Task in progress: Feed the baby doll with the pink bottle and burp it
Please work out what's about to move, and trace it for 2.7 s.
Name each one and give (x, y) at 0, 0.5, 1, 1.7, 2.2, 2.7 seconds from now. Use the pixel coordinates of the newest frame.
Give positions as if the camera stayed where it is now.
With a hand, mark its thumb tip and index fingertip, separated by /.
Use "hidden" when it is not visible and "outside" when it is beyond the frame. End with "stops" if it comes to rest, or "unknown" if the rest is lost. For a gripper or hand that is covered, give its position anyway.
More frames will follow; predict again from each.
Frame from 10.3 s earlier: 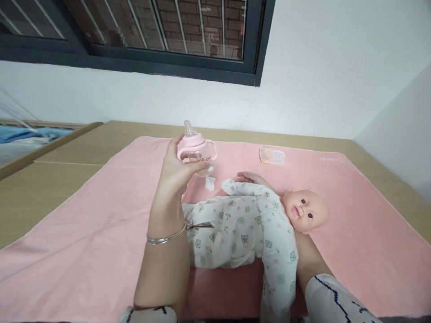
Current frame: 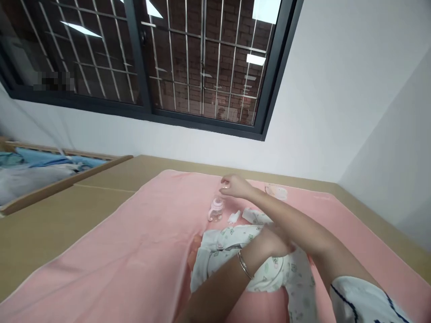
pink baby bottle: (216, 210) (216, 211) (266, 192) (297, 215) stops
right hand: (225, 189)/(224, 182) (219, 210)/(215, 203) (266, 197)/(268, 191) (305, 206)/(303, 199) (315, 222)/(318, 221) (331, 239)/(316, 235)

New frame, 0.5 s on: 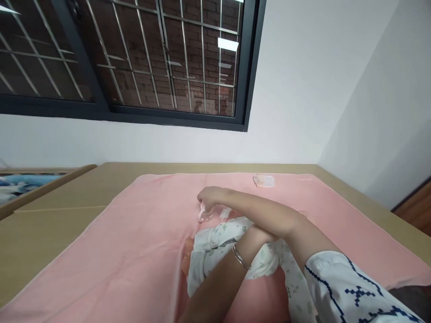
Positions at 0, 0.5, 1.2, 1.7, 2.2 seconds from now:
pink baby bottle: (205, 212) (254, 184) (285, 200) stops
right hand: (208, 210)/(203, 204) (255, 189)/(255, 183) (291, 190)/(289, 185) (301, 204)/(304, 202) (316, 216)/(303, 215)

